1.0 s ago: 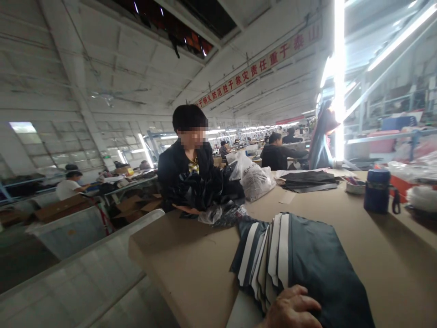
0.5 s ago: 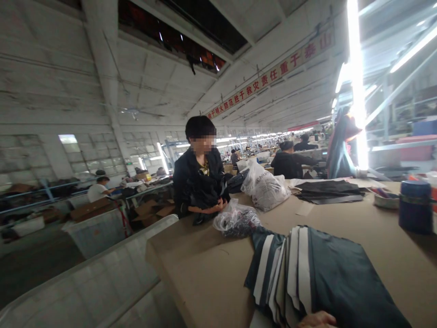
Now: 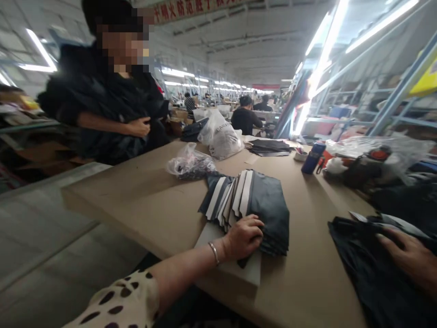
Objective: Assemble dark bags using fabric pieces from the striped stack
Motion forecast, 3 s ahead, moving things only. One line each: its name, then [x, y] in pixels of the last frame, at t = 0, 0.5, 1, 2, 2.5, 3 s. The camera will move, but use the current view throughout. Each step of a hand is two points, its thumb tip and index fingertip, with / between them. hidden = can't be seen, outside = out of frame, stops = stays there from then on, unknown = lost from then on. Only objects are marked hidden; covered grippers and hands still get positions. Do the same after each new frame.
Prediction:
dark fabric bag piece with pale strip: [268, 208] [268, 208] [266, 195] [273, 208] [319, 230] [343, 260]
left hand: [261, 238]/[264, 240] [229, 203]/[227, 193] [237, 199]/[238, 198] [264, 213]/[267, 199] [305, 215]/[301, 224] [358, 253]/[354, 249]

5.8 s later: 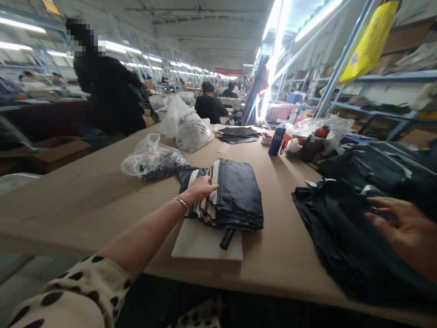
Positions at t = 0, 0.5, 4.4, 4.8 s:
dark fabric bag piece with pale strip: [355, 239] [382, 229] [382, 229] hidden
dark fabric bag piece with pale strip: [238, 190] [240, 189] [306, 255] [373, 241]
left hand: [219, 186]/[213, 187] [223, 180]/[222, 181] unknown
right hand: [353, 219]/[350, 207] [268, 220]/[261, 212] [366, 224]/[355, 228] [436, 211]/outside

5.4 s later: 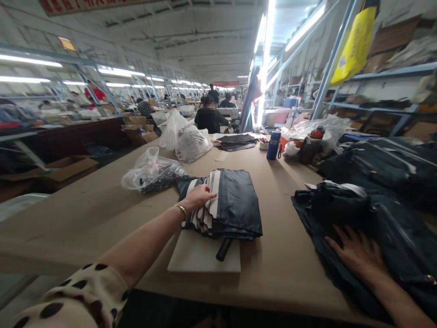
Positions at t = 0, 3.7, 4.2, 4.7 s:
dark fabric bag piece with pale strip: [238, 199] [307, 318] [268, 260] [299, 244]
left hand: [215, 196]/[210, 195] [284, 207]/[282, 213] unknown
right hand: [332, 241]/[336, 227] [350, 285]/[342, 293] [300, 216]/[310, 221] [371, 215]/[370, 226]

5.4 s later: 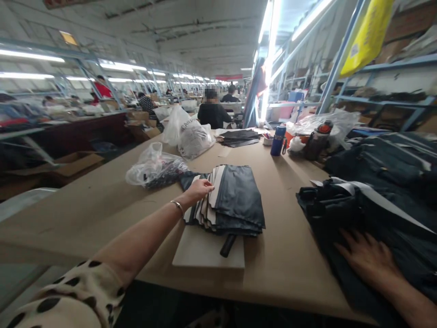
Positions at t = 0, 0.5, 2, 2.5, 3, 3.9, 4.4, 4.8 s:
dark fabric bag piece with pale strip: [239, 194] [240, 191] [281, 219] [304, 263] [317, 290] [305, 288] [279, 270] [333, 227]
left hand: [215, 187]/[213, 187] [222, 190]/[216, 192] [298, 234]/[296, 240] unknown

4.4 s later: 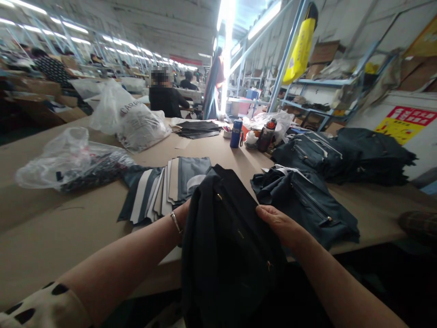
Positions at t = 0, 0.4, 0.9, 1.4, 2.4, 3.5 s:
dark fabric bag piece with pale strip: [229, 246] [266, 201] [255, 201] [301, 208] [292, 209] [292, 209]
dark fabric bag piece with pale strip: [193, 171] [193, 171] [193, 171] [193, 171] [194, 185] [240, 197]
right hand: [253, 209]/[243, 216] [287, 180]/[271, 186] [278, 173]/[277, 186] [304, 178]/[307, 166] [238, 232]/[234, 221] [231, 220]/[239, 226]

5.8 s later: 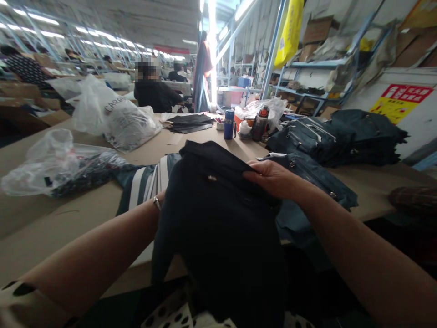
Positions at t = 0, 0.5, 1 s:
dark fabric bag piece with pale strip: [218, 228] [258, 197] [279, 195]
right hand: [242, 176]/[245, 187] [295, 162]/[296, 172] [267, 199]/[263, 192]

